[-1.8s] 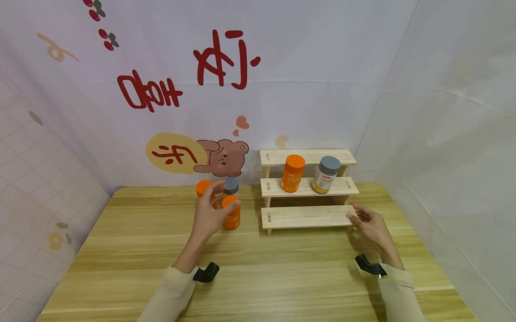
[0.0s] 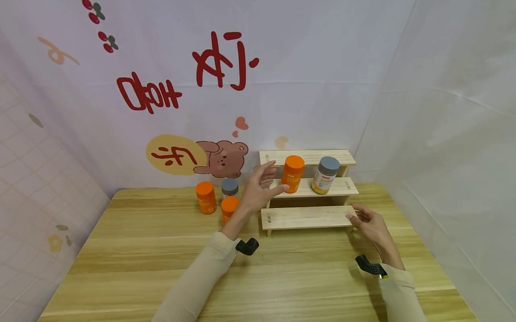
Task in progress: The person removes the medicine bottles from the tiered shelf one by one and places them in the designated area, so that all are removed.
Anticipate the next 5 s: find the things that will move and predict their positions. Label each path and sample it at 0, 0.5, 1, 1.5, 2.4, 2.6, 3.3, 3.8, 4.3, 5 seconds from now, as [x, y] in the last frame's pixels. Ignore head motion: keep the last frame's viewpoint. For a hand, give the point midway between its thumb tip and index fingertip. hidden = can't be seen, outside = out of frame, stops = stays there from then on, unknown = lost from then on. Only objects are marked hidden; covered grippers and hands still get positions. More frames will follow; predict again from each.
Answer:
orange medicine bottle: [293, 174] [292, 174] [293, 174] [289, 177] [271, 185] [263, 187] [231, 193] [210, 197] [199, 207] [200, 219]
left hand: [281, 174] [292, 172] [295, 170] [292, 172] [274, 183] [265, 184] [235, 193] [211, 196] [200, 205] [202, 217]

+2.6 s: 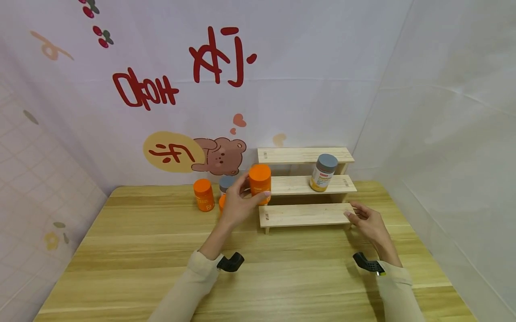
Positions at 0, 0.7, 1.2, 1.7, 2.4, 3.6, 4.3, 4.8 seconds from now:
orange medicine bottle: [260, 184] [228, 191] [207, 195] [197, 205] [197, 217] stops
left hand: [262, 181] [232, 190] [209, 194] [198, 203] [199, 215] [193, 202] [207, 190] [227, 186]

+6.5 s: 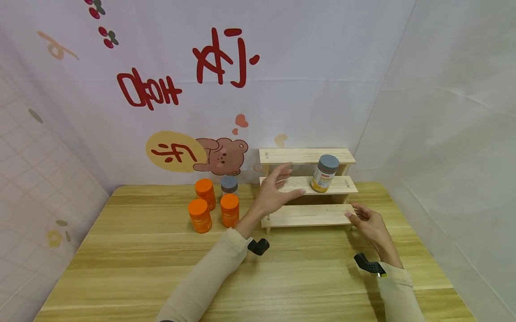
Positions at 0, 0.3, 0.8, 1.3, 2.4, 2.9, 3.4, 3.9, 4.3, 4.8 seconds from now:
white medicine bottle with gray cap: [325, 174] [325, 174] [325, 174] [325, 173] [319, 179] [311, 190] [299, 199] [284, 205] [274, 208] [267, 212]
left hand: [298, 177] [309, 176] [324, 172] [331, 171] [327, 176] [318, 188] [306, 198] [292, 206] [280, 208] [271, 212]

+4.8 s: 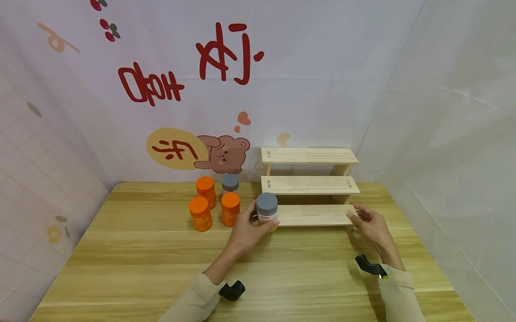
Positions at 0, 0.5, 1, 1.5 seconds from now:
white medicine bottle with gray cap: [268, 211] [257, 219] [241, 226] [233, 236]
left hand: [273, 211] [262, 220] [246, 226] [237, 236]

